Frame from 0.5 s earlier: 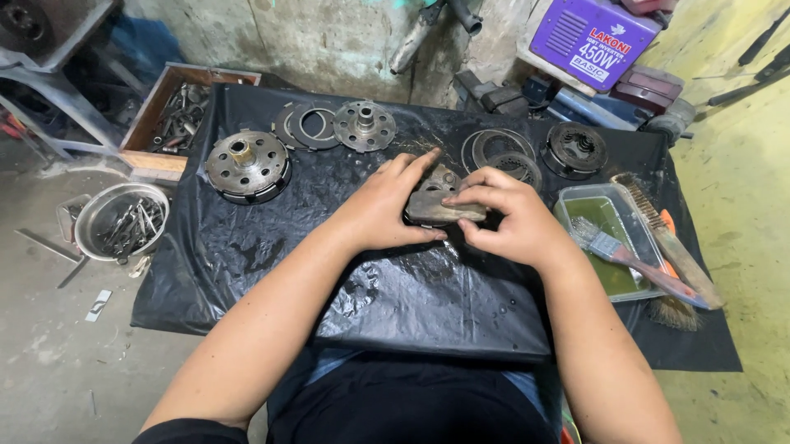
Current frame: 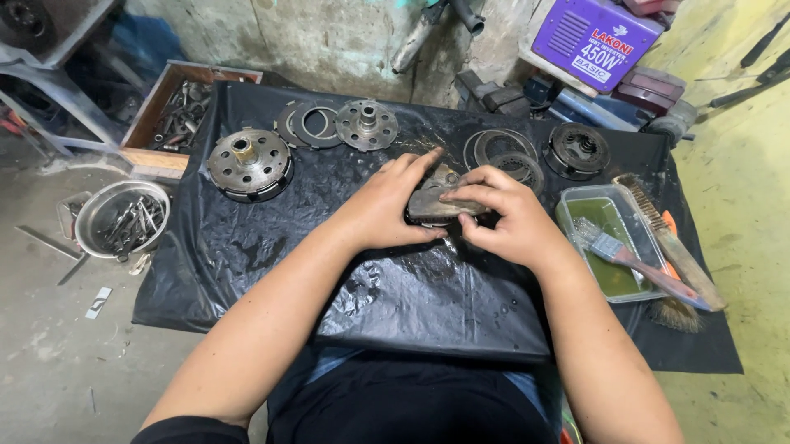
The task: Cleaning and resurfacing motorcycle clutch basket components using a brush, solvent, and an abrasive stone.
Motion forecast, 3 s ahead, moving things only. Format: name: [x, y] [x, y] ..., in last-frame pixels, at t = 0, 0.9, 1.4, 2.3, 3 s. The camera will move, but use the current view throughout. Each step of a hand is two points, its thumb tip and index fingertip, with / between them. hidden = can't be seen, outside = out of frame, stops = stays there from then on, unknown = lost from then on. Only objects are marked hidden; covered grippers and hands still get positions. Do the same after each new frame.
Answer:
right hand: [460, 216]/[451, 197] [467, 207]/[455, 205] [452, 226]/[452, 201] [447, 219]/[443, 200] [444, 214]/[442, 196]

